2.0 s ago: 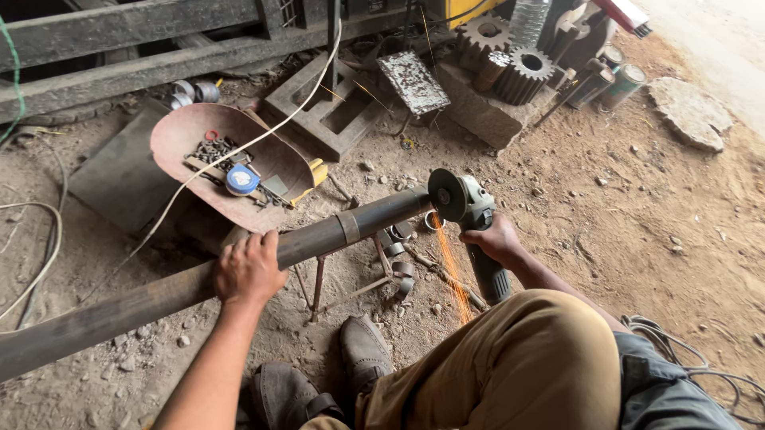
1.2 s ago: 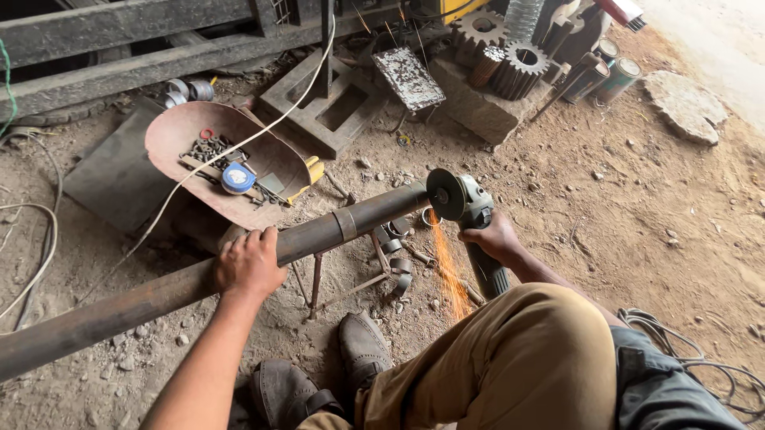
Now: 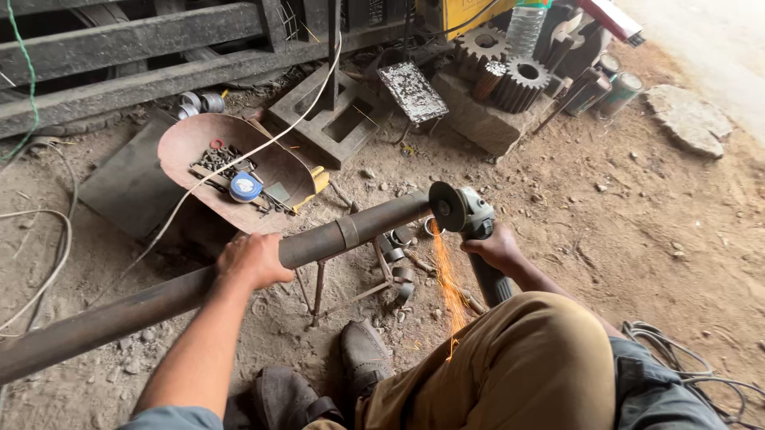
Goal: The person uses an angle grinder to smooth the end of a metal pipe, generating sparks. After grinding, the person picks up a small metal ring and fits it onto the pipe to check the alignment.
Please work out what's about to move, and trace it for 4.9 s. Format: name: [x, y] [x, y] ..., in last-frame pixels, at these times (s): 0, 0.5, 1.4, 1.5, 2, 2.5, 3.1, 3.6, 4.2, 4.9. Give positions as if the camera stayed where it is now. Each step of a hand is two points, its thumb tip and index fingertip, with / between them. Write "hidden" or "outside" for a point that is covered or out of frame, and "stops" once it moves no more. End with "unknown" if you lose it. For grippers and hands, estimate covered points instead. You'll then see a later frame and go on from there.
left hand: [285, 277]/[274, 254] [286, 279]/[273, 250] [282, 278]/[270, 253] [283, 273]/[269, 245] [285, 280]/[274, 256] [284, 277]/[272, 242] [285, 275]/[270, 237] [284, 280]/[270, 253] [282, 279]/[270, 254] [277, 283]/[268, 260]

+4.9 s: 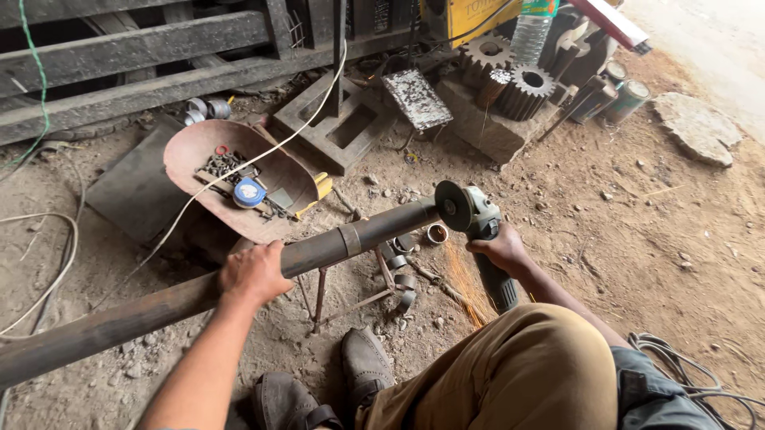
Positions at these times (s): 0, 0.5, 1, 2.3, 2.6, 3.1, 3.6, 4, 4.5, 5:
left hand: [282, 284]/[274, 260] [289, 284]/[278, 256] [289, 285]/[279, 257] [291, 279]/[281, 241] [291, 288]/[281, 255] stops

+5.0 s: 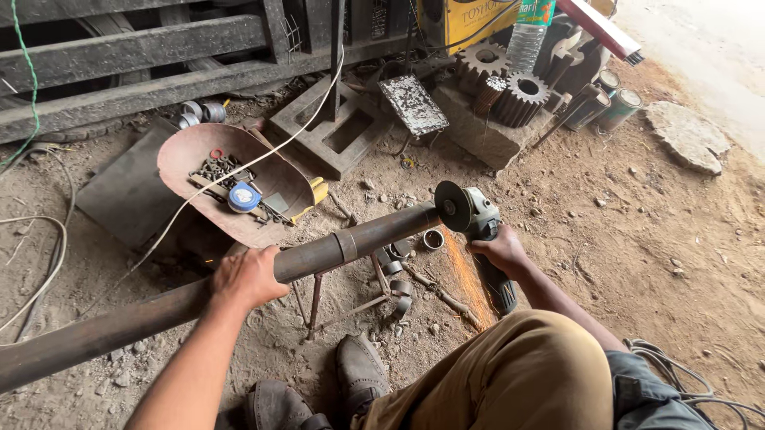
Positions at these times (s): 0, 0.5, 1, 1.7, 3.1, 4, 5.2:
left hand: [280, 289]/[271, 260] [282, 286]/[272, 258] [277, 289]/[266, 257] [280, 285]/[277, 239] [284, 286]/[275, 261] stops

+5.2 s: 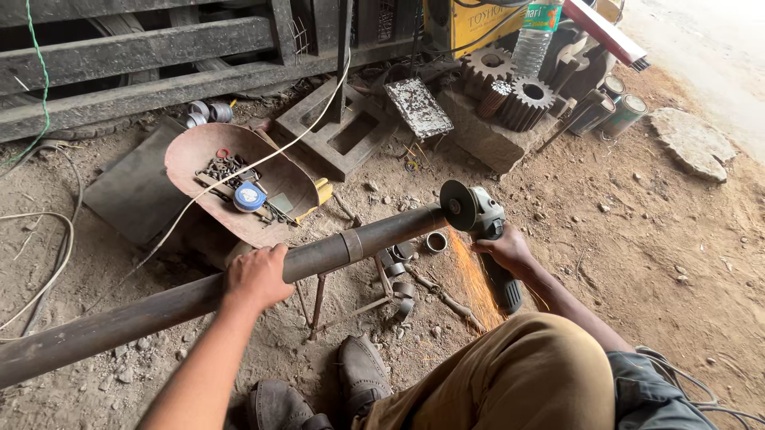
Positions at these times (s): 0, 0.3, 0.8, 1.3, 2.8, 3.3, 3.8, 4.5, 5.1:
left hand: [283, 285]/[278, 258] [283, 280]/[277, 245] [284, 282]/[279, 239] [286, 282]/[280, 235] [289, 285]/[278, 243] [287, 282]/[276, 240] [291, 288]/[278, 259] [283, 278]/[275, 252] [281, 284]/[274, 246]

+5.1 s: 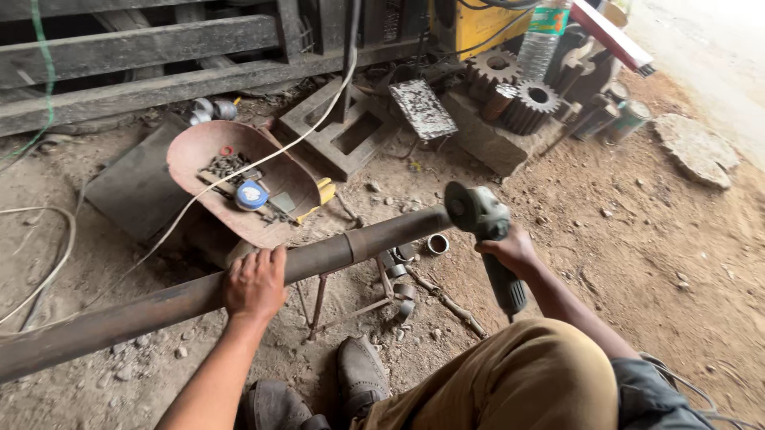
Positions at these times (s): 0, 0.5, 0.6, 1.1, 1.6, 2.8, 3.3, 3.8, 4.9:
long metal pipe: [216, 290] [213, 293] [214, 292] [213, 290] [212, 293] [198, 292] [203, 290] [199, 292] [216, 289]
left hand: [282, 286]/[276, 248] [287, 288]/[277, 257] [290, 287]/[279, 258] [288, 284]/[277, 252] [282, 289]/[276, 263] [282, 288]/[274, 269] [288, 287]/[281, 261] [281, 284]/[273, 259] [291, 281]/[279, 245]
right hand: [480, 252]/[488, 240] [479, 252]/[494, 239] [479, 253]/[494, 242] [480, 253]/[494, 242] [479, 252]/[492, 243] [482, 259]/[492, 249] [481, 261]/[489, 252] [475, 261]/[488, 255] [477, 254]/[486, 245]

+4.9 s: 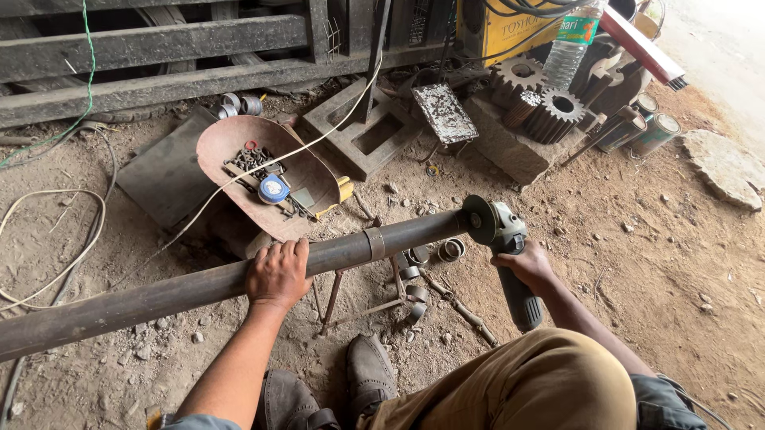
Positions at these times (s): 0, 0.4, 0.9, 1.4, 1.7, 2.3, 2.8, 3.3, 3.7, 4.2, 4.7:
left hand: [308, 277]/[299, 241] [308, 275]/[298, 241] [306, 276]/[299, 243] [307, 281]/[299, 250] [302, 279]/[298, 253] [301, 284]/[297, 258] [303, 279]/[297, 252] [304, 289]/[296, 259] [297, 276]/[298, 247] stops

